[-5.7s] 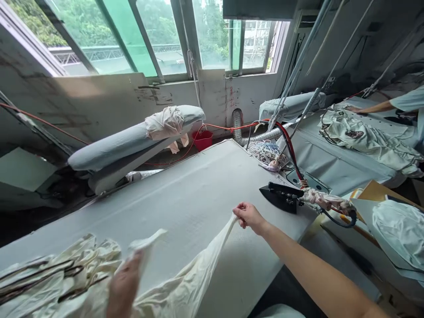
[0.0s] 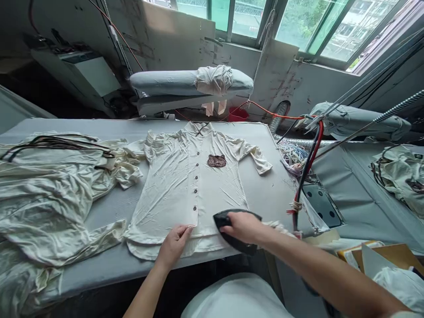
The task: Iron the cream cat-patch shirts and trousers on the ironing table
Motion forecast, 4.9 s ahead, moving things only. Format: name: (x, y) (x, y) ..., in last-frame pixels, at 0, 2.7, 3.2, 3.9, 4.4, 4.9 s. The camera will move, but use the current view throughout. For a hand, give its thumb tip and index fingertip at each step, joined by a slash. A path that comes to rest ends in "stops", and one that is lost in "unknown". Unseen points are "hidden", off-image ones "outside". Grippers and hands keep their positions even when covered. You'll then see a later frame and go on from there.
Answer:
black steam iron: (237, 231) (283, 184) stops
cream cat-patch shirt: (193, 190) (190, 209) (178, 234) (196, 213) (191, 213) (179, 221)
right hand: (226, 229)/(232, 226) (242, 228)/(240, 225) (199, 200)/(197, 197) (232, 188)/(231, 186) (228, 180)/(228, 175) (213, 192)/(212, 191)

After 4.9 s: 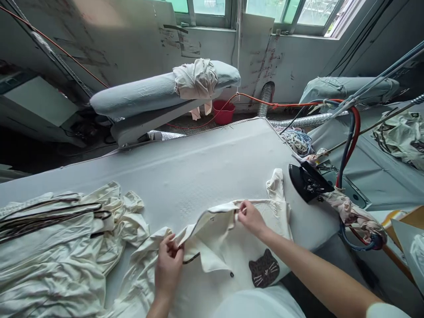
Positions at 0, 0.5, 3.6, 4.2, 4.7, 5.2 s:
black steam iron: (308, 182) (308, 182) (262, 214) (237, 206) (222, 223) (201, 230)
cream cat-patch shirt: (219, 261) (222, 268) (230, 264) (215, 265) (203, 272) hidden
left hand: (183, 243)/(179, 236) (199, 244)/(201, 242) (232, 196)/(228, 198) (197, 215)/(194, 210) (189, 221)/(196, 220) unknown
right hand: (241, 212)/(238, 211) (231, 230)/(225, 225) (248, 206)/(254, 209) (224, 209)/(230, 208) (202, 248)/(217, 241) (183, 231)/(193, 228)

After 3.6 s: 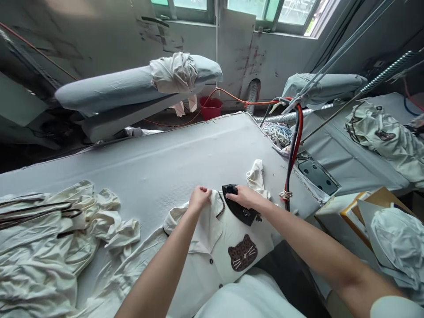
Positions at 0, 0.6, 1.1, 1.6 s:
black steam iron: (240, 205) (213, 199) (197, 217) (174, 226)
cream cat-patch shirt: (209, 256) (192, 258) (179, 266) hidden
left hand: (212, 191)/(208, 193) (175, 212)/(172, 207) (166, 218)/(174, 216) unknown
right hand: (225, 198)/(231, 201) (201, 202)/(208, 202) (176, 242)/(193, 235) (158, 227)/(169, 224)

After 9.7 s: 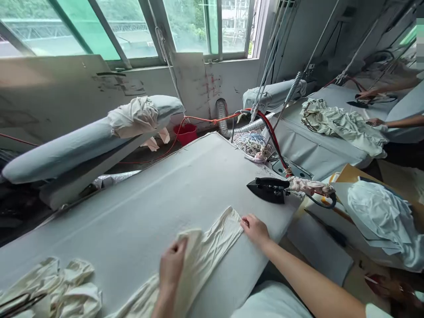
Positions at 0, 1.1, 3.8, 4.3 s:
black steam iron: (268, 189) (240, 229) (275, 200) (275, 200)
cream cat-patch shirt: (195, 265) outside hidden (139, 221)
left hand: (192, 237)/(191, 253) (151, 298)/(145, 314) unknown
right hand: (243, 224)/(241, 224) (235, 254)/(236, 247) unknown

